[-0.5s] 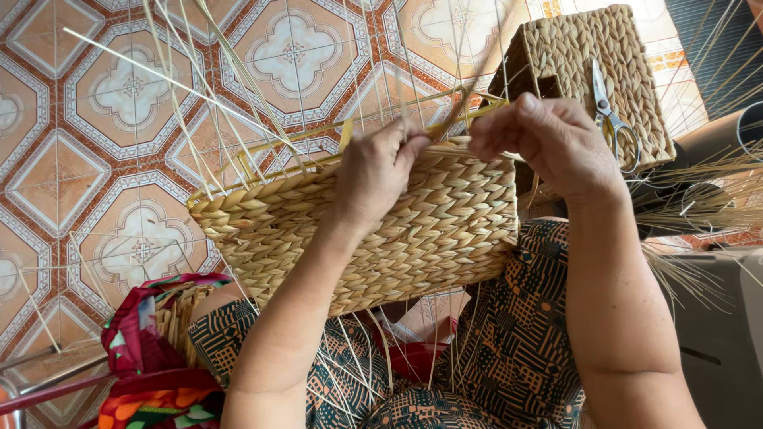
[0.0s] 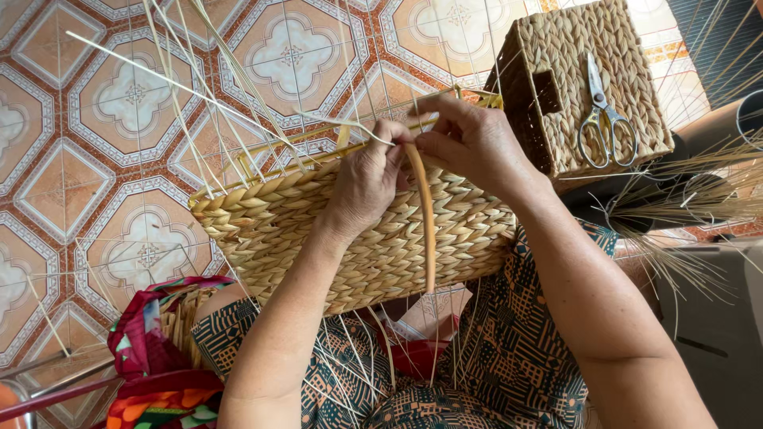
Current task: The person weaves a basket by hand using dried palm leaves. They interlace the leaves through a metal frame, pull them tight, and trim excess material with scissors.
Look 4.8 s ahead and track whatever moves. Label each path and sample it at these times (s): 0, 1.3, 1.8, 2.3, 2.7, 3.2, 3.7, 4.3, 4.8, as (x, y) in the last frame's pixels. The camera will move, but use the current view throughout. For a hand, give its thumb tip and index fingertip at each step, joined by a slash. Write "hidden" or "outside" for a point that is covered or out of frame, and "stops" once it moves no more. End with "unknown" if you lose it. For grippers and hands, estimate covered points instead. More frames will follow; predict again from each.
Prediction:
short dried leaf strand: (427, 212) (451, 161) (447, 150) (472, 164) (489, 185) (490, 177) (479, 145) (454, 138) (497, 123)
long dried leaf strand: hidden (449, 148) (526, 78) (526, 77) (589, 95) (494, 137) (484, 133) (490, 157) (495, 176)
left hand: (408, 141)/(405, 135) (415, 141)/(418, 128) (426, 131)/(420, 131) (423, 130)/(426, 126) (440, 134)/(442, 130) (441, 134)/(452, 125) (451, 150)/(456, 137) (440, 124)/(439, 118) (452, 130)/(457, 124)
right hand: (427, 138)/(424, 122) (484, 169)/(491, 157) (459, 143)/(460, 143) (493, 102)/(477, 104) (487, 140)/(491, 114) (503, 142)/(512, 132) (511, 151)/(501, 152) (460, 135)/(460, 128) (526, 118)/(524, 114)

